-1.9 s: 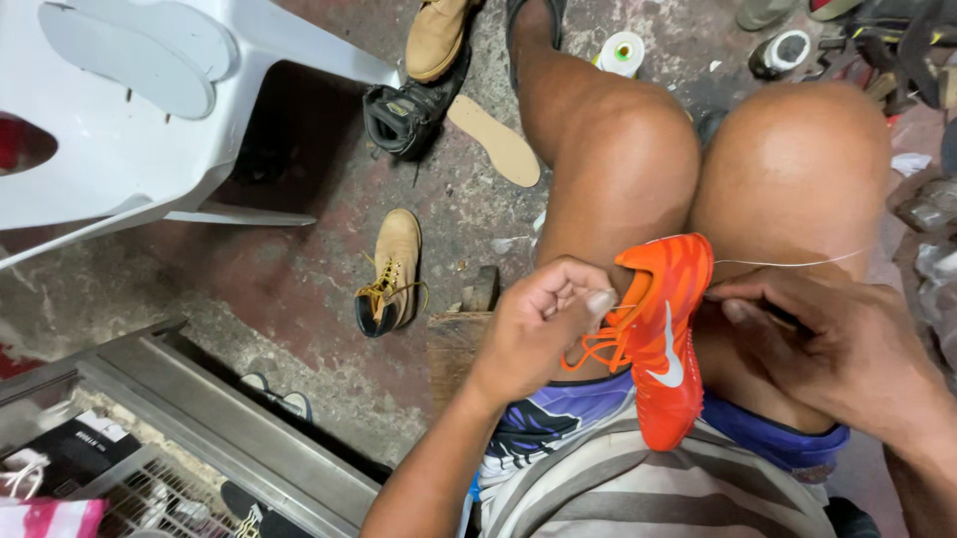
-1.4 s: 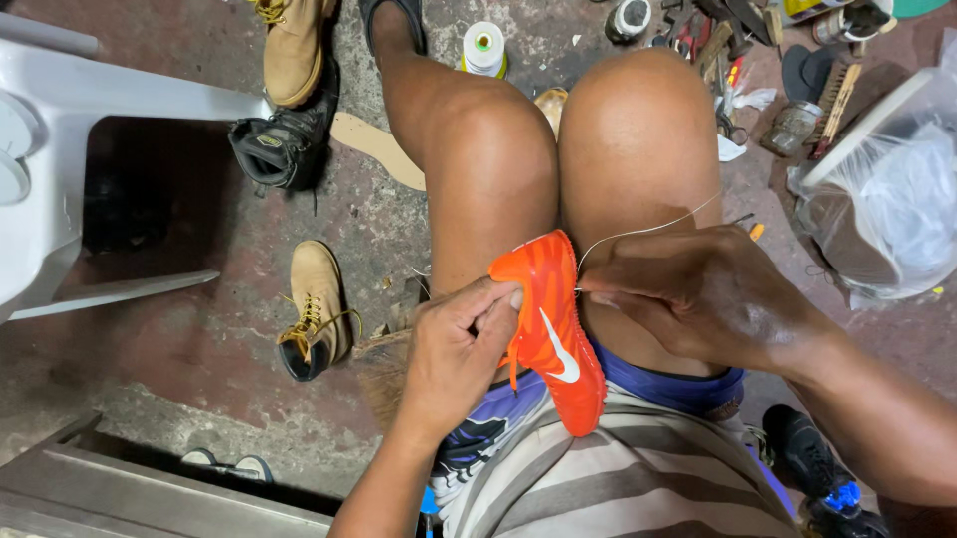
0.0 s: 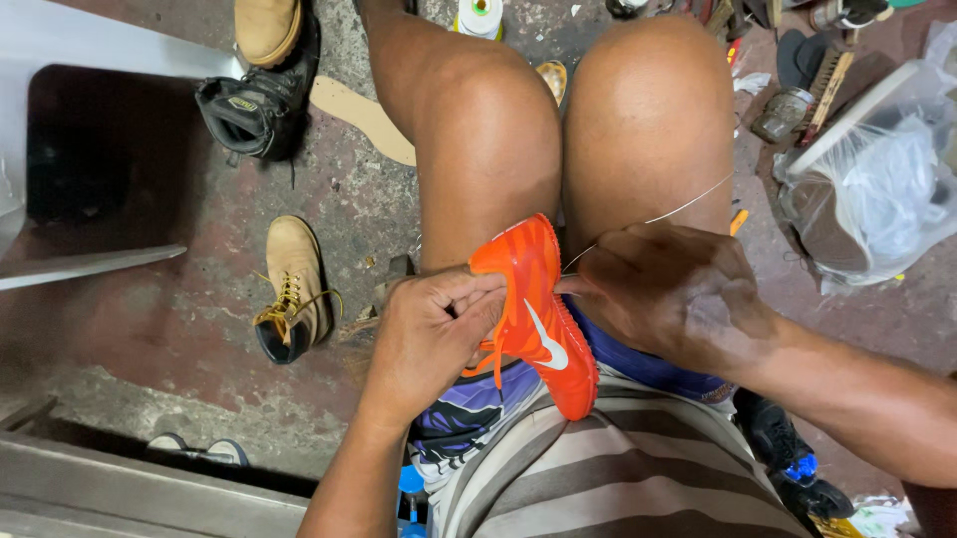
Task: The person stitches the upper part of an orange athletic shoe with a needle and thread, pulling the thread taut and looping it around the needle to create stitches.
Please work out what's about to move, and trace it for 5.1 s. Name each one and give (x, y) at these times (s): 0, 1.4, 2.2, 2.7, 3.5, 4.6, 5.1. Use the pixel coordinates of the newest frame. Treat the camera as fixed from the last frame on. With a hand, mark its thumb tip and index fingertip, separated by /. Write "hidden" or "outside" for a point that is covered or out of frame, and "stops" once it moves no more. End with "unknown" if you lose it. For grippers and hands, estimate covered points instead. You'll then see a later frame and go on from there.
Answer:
orange athletic shoe: (535, 309) (533, 312) (564, 292) (577, 292) (576, 323) (544, 298) (540, 311)
stitching awl needle: hidden hidden (638, 276) (633, 269) (630, 270) (572, 291) (628, 320)
white thread: (606, 239) (682, 202) (631, 236) (637, 229) (639, 237) (654, 237) (600, 323)
left hand: (498, 299)/(503, 294) (520, 304)/(506, 308) (611, 312)/(607, 273) (614, 284)/(603, 269) (613, 298)/(608, 279) (552, 337)/(548, 280) (569, 352)/(622, 261)
right hand: (568, 292)/(595, 280) (563, 286)/(615, 286) (646, 293)/(671, 278) (648, 284)/(676, 268) (680, 296)/(645, 267) (561, 324)/(575, 291) (633, 333)/(621, 308)

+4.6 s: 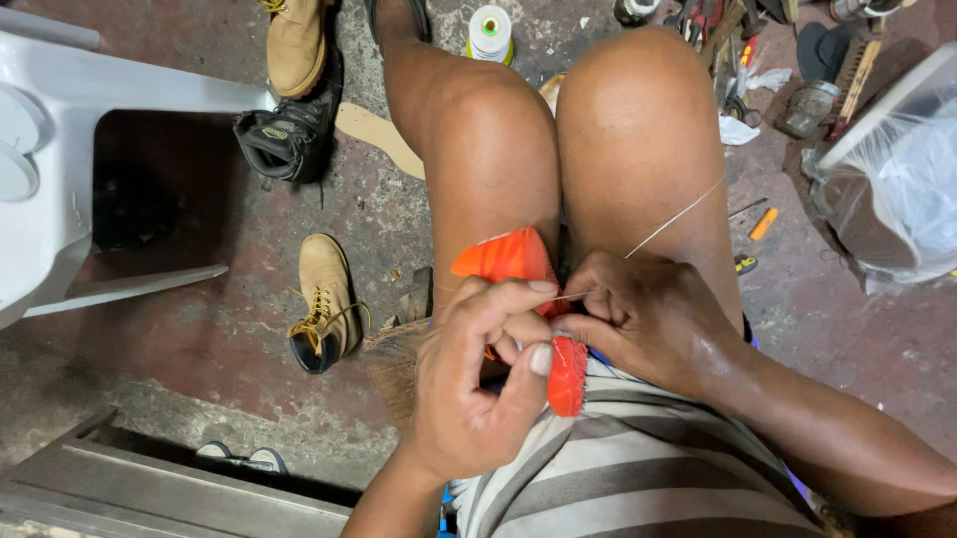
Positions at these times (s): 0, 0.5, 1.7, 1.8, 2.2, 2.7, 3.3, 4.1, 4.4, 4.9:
orange athletic shoe: (531, 306) (532, 318) (537, 314) (547, 311) (546, 312) (541, 314) (562, 322) (539, 312) (544, 312) (544, 318)
stitching awl needle: (571, 297) (624, 325) (831, 185) (741, 189) (616, 317) (604, 304) (618, 299) (596, 298) (600, 302) (646, 313)
white thread: (643, 244) (593, 329) (598, 271) (599, 266) (585, 270) (588, 287) (604, 283) (458, 295) (587, 278) (599, 277)
left hand: (541, 343)/(532, 289) (563, 358)/(606, 269) (592, 347)/(573, 245) (589, 344)/(558, 236) (587, 331)/(535, 214) (464, 321)/(458, 296) (491, 318)/(485, 298) (414, 299)/(406, 299) (517, 309)/(506, 290) (516, 314)/(499, 316)
right hand: (561, 330)/(574, 298) (628, 338)/(617, 313) (770, 193)/(750, 199) (758, 199)/(728, 204) (650, 319)/(643, 277) (544, 340)/(565, 246) (563, 332)/(591, 241) (536, 327)/(551, 244) (549, 337)/(552, 246) (619, 342)/(632, 224)

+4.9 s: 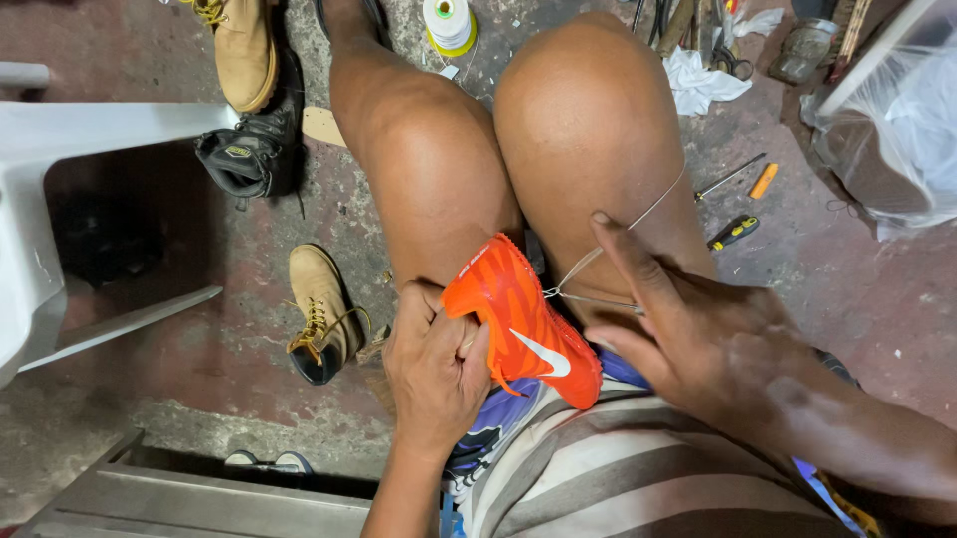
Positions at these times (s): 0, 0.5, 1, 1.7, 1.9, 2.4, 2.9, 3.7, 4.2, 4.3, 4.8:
orange athletic shoe: (523, 320) (519, 316) (520, 318) (541, 310) (535, 294) (545, 333) (539, 335) (532, 330) (530, 318) stops
stitching awl needle: (628, 308) (545, 274) (676, 237) (645, 211) (616, 210) (681, 294) (609, 319) (587, 305) (556, 286) (556, 283) (548, 279)
white thread: (576, 272) (570, 280) (590, 271) (583, 282) (576, 262) (594, 302) (665, 243) (668, 226) (423, 293) (424, 296) (420, 307)
left hand: (493, 317)/(475, 322) (452, 320)/(432, 366) (478, 318)/(473, 314) (508, 310)/(482, 330) (564, 329)/(506, 299) (503, 326)/(501, 287) (504, 321)/(501, 282) (506, 319)/(514, 292) (531, 322)/(524, 313) (536, 320)/(524, 311) (535, 316)/(514, 332)
right hand: (603, 339)/(606, 213) (539, 349)/(557, 273) (649, 255)/(634, 241) (617, 230)/(634, 265) (607, 240)/(619, 276) (660, 296)/(646, 259) (587, 322)/(561, 289) (588, 315)/(552, 280) (609, 310)/(572, 272) (615, 308)/(578, 270) (606, 298)/(555, 273)

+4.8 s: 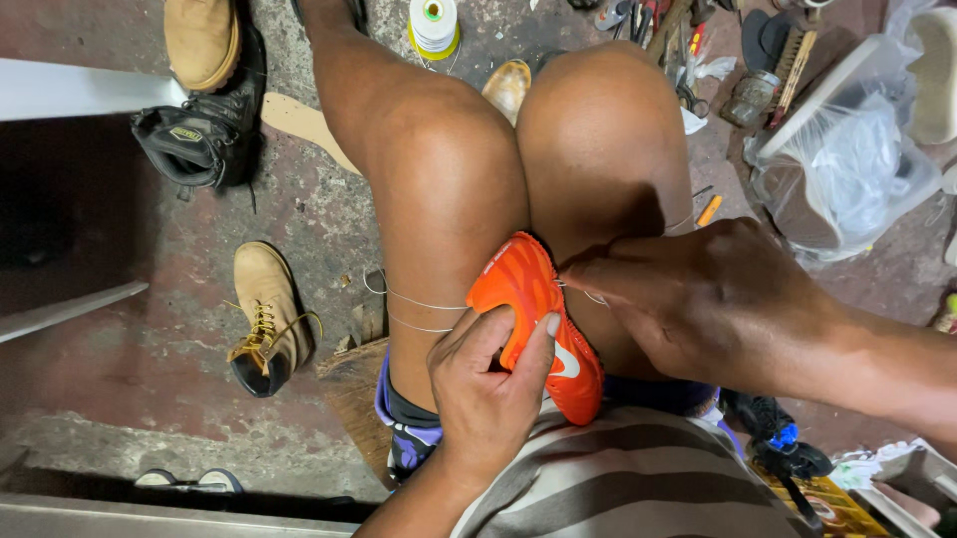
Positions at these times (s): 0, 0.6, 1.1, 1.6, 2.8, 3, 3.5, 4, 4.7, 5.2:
orange athletic shoe: (538, 321) (543, 315) (547, 322) (558, 325) (529, 317) (532, 315) (537, 312) (548, 301) (516, 306) (555, 300)
stitching awl needle: (565, 281) (577, 278) (587, 275) hidden (564, 281) (567, 284) (581, 272) (594, 260) (591, 235) (601, 253)
white thread: (426, 305) (429, 301) (469, 303) (498, 319) (633, 189) (637, 190) (640, 201) (518, 301) (571, 250) (594, 257)
left hand: (548, 319)/(525, 335) (453, 350)/(458, 345) (474, 323)/(461, 297) (487, 335)/(498, 316) (509, 306)/(524, 294) (512, 301)/(516, 308) (511, 305)/(518, 291) (544, 319)/(533, 288) (486, 308)/(475, 289) (602, 263)/(590, 249)
right hand: (623, 304)/(574, 275) (593, 286)/(589, 266) (613, 289)/(592, 260) (629, 296)/(606, 265) (582, 293)/(577, 276) (582, 291)/(580, 274) (598, 297)/(601, 283) (586, 288)/(652, 267) (614, 247)/(664, 233) (616, 254)/(659, 247)

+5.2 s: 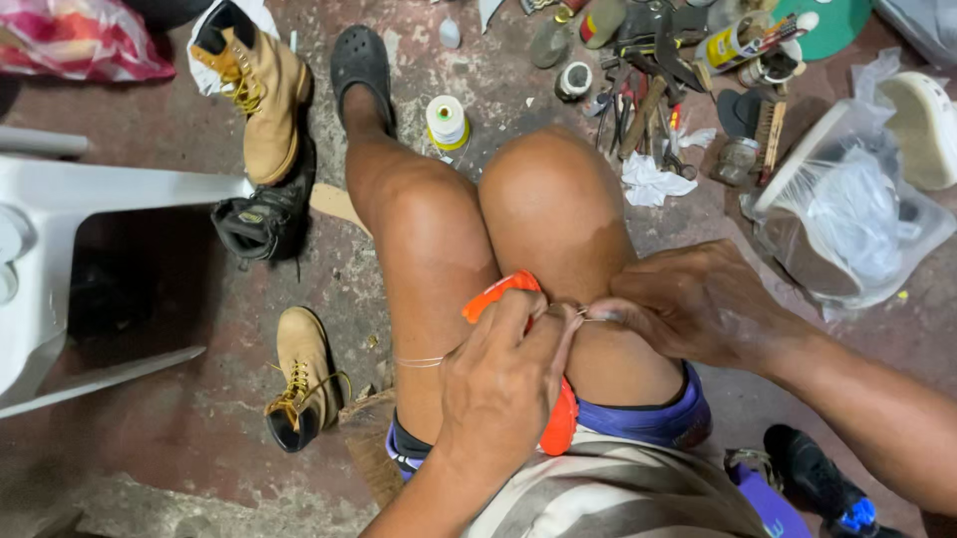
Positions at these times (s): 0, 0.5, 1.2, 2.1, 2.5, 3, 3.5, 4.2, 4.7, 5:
orange athletic shoe: (538, 351) (544, 365) (519, 327) (512, 328) (523, 326) (529, 351) (549, 361) (540, 357) (544, 349) (537, 346)
stitching awl needle: (586, 311) (571, 312) (656, 312) (763, 163) (709, 224) (628, 315) (602, 324) (602, 345) (586, 308) hidden
white thread: (576, 314) (568, 315) (465, 339) (621, 261) (578, 278) (582, 317) (587, 324) (581, 319) (578, 317) (588, 318)
left hand: (577, 318)/(566, 307) (556, 322)/(547, 316) (584, 365)/(595, 304) (583, 360)/(545, 263) (588, 349)/(550, 252) (469, 358)/(458, 326) (514, 357)/(466, 380) (501, 339)/(468, 305) (510, 337)/(476, 365) (494, 348)/(473, 381)
right hand: (598, 312)/(639, 305) (592, 332)/(628, 315) (647, 326)/(636, 317) (770, 183)/(781, 167) (722, 276)/(713, 229) (621, 343)/(606, 283) (550, 365)/(580, 278) (560, 371)/(579, 259) (558, 367)/(571, 255) (589, 355)/(594, 323)

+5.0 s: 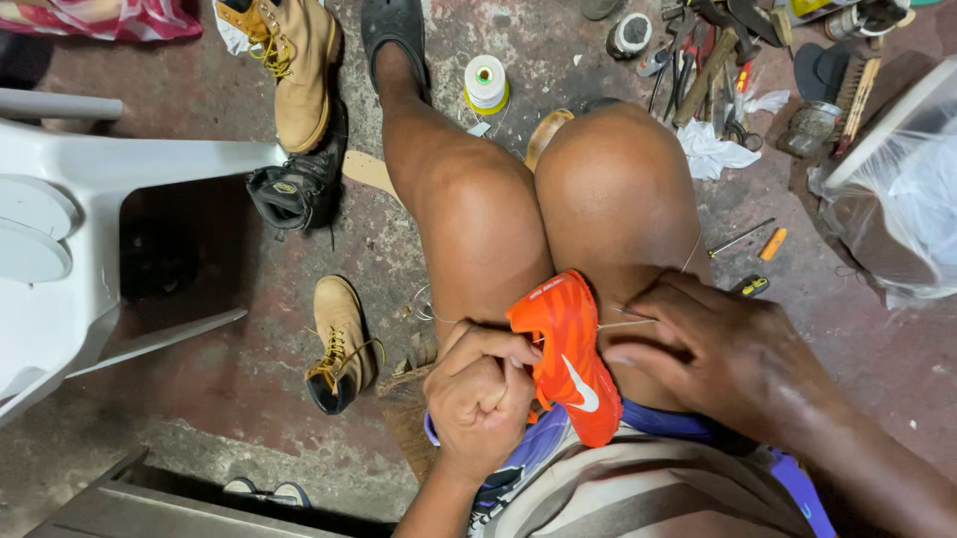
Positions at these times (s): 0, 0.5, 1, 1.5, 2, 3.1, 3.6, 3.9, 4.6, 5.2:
orange athletic shoe: (568, 351) (581, 354) (580, 349) (580, 366) (550, 438) (547, 393) (542, 382) (545, 379) (540, 375) (554, 385)
stitching awl needle: hidden hidden hidden hidden (742, 297) (580, 362) (571, 350) (565, 340) hidden hidden
white thread: (625, 323) (618, 321) (628, 328) (466, 344) (614, 299) (623, 297) (613, 297) (612, 301) (449, 342) (449, 353)
left hand: (522, 351)/(500, 386) (552, 345)/(532, 341) (552, 352)/(529, 361) (591, 366)/(570, 357) (492, 407)/(518, 353) (533, 390)/(543, 362) (536, 383)/(540, 362) (550, 378)/(542, 373) (553, 378)/(540, 390) (357, 378)/(359, 374)
right hand: (624, 360)/(631, 326) (689, 316)/(694, 338) (643, 296)/(664, 325) (645, 280)/(654, 310) (757, 297)/(737, 261) (607, 382)/(578, 350) (597, 371)/(571, 341) (614, 367)/(586, 333) (616, 368)/(583, 346) (635, 364)/(593, 323)

